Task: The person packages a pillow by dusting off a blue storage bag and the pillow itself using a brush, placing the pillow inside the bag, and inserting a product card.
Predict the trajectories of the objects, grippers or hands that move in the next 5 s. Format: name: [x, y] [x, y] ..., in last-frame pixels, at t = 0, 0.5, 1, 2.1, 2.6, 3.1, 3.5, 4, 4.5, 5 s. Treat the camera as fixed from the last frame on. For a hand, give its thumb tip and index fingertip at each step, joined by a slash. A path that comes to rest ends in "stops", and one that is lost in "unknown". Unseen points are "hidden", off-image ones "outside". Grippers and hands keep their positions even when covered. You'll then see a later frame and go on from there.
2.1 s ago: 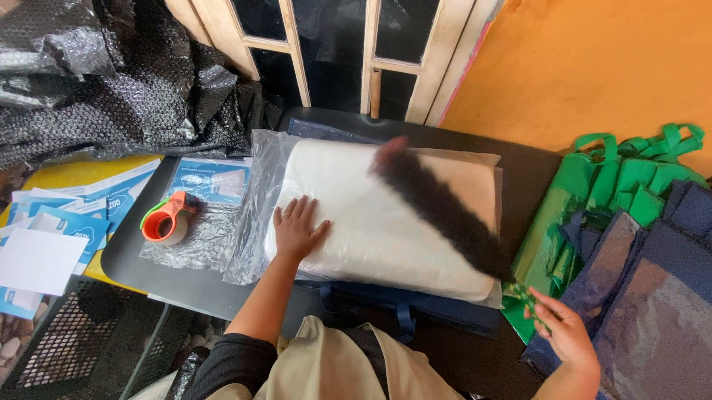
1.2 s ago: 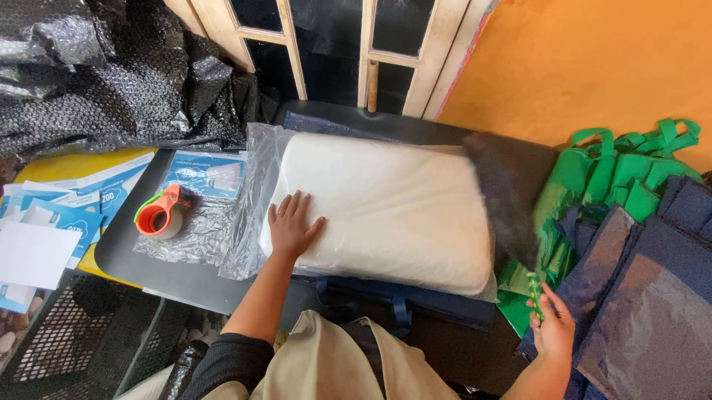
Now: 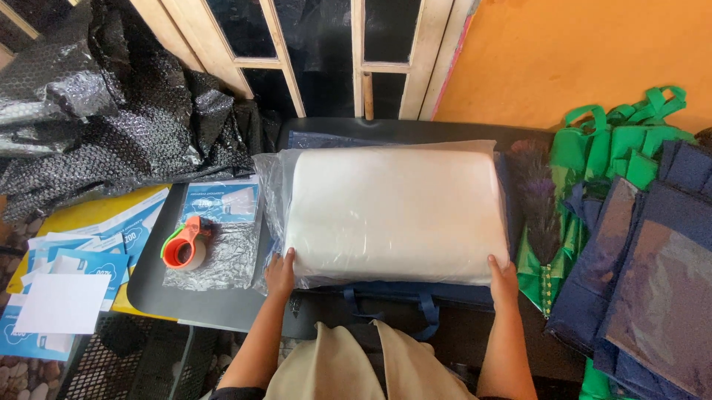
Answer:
white pillow in clear plastic wrap: [395, 214] [405, 230] [384, 165] [378, 201] [377, 200] [376, 196] [381, 191] [377, 193] stops
feather duster with green handle: [542, 222] [542, 222] [542, 222] [476, 135] [319, 158] [220, 207] [94, 275] [31, 297] [306, 236] [425, 180]
left hand: [291, 248]/[292, 256] [219, 238]/[240, 215] [310, 208]/[282, 200] [295, 245]/[280, 242] [295, 243]/[280, 234] [287, 248]/[276, 238] [289, 255]/[284, 248] [287, 251]/[276, 238] [275, 231]/[265, 229] [335, 226]/[323, 203]
right hand: [492, 254]/[500, 257] [602, 278]/[586, 239] [471, 222]/[487, 215] [483, 247]/[489, 243] [413, 217]/[415, 212] [399, 239]/[400, 229] [384, 277]/[383, 269] [401, 275]/[398, 268] [456, 269]/[452, 259] [480, 254]/[480, 243]

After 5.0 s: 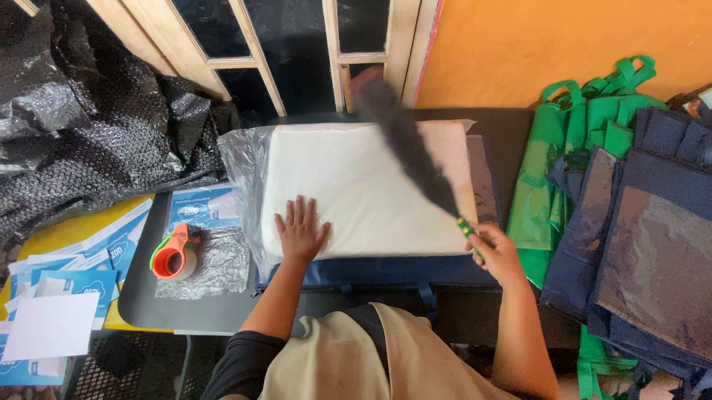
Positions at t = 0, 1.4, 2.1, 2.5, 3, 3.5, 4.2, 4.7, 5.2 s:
white pillow in clear plastic wrap: [365, 190] [365, 190] [365, 190] [367, 193] [370, 196] [387, 226] [391, 232] [404, 239] [413, 265]
feather duster with green handle: [416, 161] [415, 224] [478, 179] [527, 190] [482, 202] stops
blue storage bag with clear window: [373, 271] [373, 271] [373, 271] [373, 271] [373, 271] [373, 271] [373, 271] [373, 271] [331, 182]
left hand: [327, 223]/[313, 200] [323, 238]/[311, 216] [322, 239]/[311, 217] [285, 234]/[262, 227] [241, 235]/[266, 236] [256, 232]/[240, 206] [295, 254]/[283, 257] [323, 284]/[314, 277] [285, 265]/[287, 263]
right hand: [473, 236]/[472, 226] [495, 267]/[492, 257] [512, 252]/[515, 244] [514, 254]/[532, 245] [469, 253]/[492, 241] [503, 235]/[533, 209] [493, 270]/[506, 277] [354, 276]/[366, 250] [417, 295]/[414, 295]

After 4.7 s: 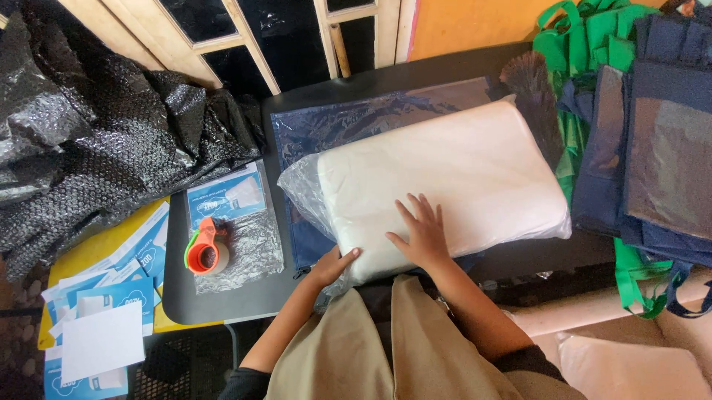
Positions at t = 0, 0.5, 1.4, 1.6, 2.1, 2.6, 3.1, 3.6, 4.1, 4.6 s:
white pillow in clear plastic wrap: [434, 187] [448, 210] [505, 254] [520, 248] [531, 247] [500, 251] [471, 249] [474, 240] [465, 220] [462, 193]
blue storage bag with clear window: [356, 124] [347, 146] [382, 161] [382, 161] [379, 131] [373, 127] [365, 126] [364, 133] [358, 135] [370, 119]
left hand: [364, 245]/[349, 244] [319, 237]/[320, 235] [388, 261]/[410, 246] [391, 247]/[419, 232] [413, 166]/[420, 177] [344, 107]/[358, 90] [345, 105]/[350, 85] [377, 223]/[371, 198] [333, 256]/[332, 248] [336, 228]/[329, 221]
right hand: [391, 232]/[398, 205] [460, 235]/[456, 237] [441, 254]/[447, 238] [481, 277]/[478, 263] [488, 291]/[483, 275] [440, 277]/[436, 261] [403, 281]/[399, 266] [417, 229]/[411, 218] [446, 156]/[441, 151] [367, 270]/[353, 236]

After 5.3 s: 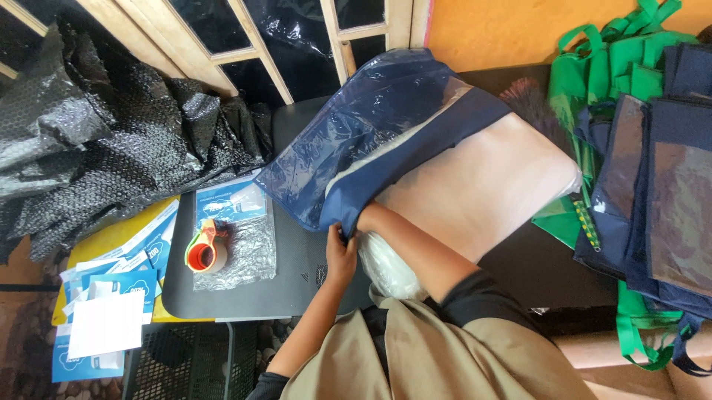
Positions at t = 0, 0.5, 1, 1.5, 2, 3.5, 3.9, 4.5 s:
white pillow in clear plastic wrap: [456, 194] [441, 194] [373, 212] [379, 216] [388, 233] [403, 173] stops
blue storage bag with clear window: [373, 139] [376, 139] [368, 138] [365, 135] [380, 168] [404, 182] [402, 178] [406, 183]
left hand: [351, 232]/[349, 228] [347, 249]/[343, 243] [265, 224]/[261, 220] [273, 233]/[268, 226] [280, 252]/[278, 253] [306, 253]/[288, 239] [303, 262]/[312, 269] [339, 271]/[333, 262]
right hand: [341, 212]/[341, 194] [526, 177]/[556, 166] [475, 256]/[478, 245] [479, 177]/[482, 168] [506, 226]/[504, 220] [489, 233]/[494, 241] [441, 231]/[448, 213] [429, 247]/[429, 249]

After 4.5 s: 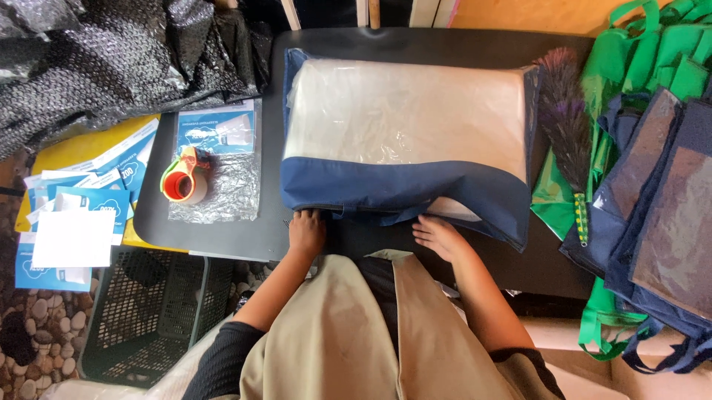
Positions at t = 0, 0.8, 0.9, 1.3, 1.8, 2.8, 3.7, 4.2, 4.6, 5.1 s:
orange tape dispenser: [184, 178] [184, 178] [184, 178] [184, 178] [182, 174] [137, 183] stops
left hand: [322, 224]/[317, 214] [355, 243]/[345, 240] [351, 243]/[345, 239] [283, 233]/[280, 232] [215, 203]/[198, 187] [206, 207]/[185, 192] [206, 210]/[192, 199] [199, 201]/[191, 196] [193, 198]/[195, 201] [217, 198]/[230, 188]
right hand: [418, 216]/[418, 217] [420, 221]/[415, 224] [418, 231]/[415, 236] [471, 236]/[448, 247] [384, 164]/[393, 140] [387, 162]/[395, 146] stops

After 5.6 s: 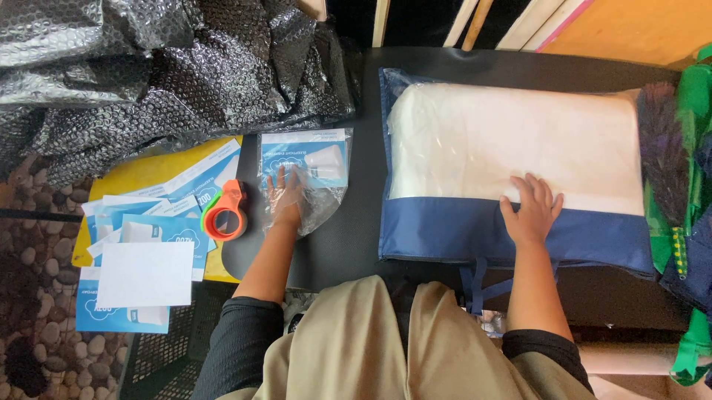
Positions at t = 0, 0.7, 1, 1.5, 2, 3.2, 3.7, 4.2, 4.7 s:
blue storage bag with clear window: [515, 178] [515, 178] [515, 178] [515, 178] [508, 176] [555, 192] [524, 181] [514, 175] [507, 180]
blue and white product card: [304, 160] [304, 221] [313, 267] [499, 255] [632, 317] [515, 171] [526, 150] stops
left hand: [298, 198]/[306, 175] [303, 240]/[303, 242] [315, 290]/[312, 293] [499, 299]/[500, 297] [473, 273]/[481, 274] [543, 315]/[540, 313] [420, 257]/[406, 240] [398, 248]/[393, 246] [390, 250]/[385, 247]
right hand: [502, 199]/[513, 181] [502, 198]/[513, 180] [499, 206]/[510, 184] [489, 292]/[484, 255] [637, 330]/[632, 327] [501, 213]/[513, 195] [503, 206]/[507, 184] [397, 271]/[401, 259] [398, 260]/[400, 261]

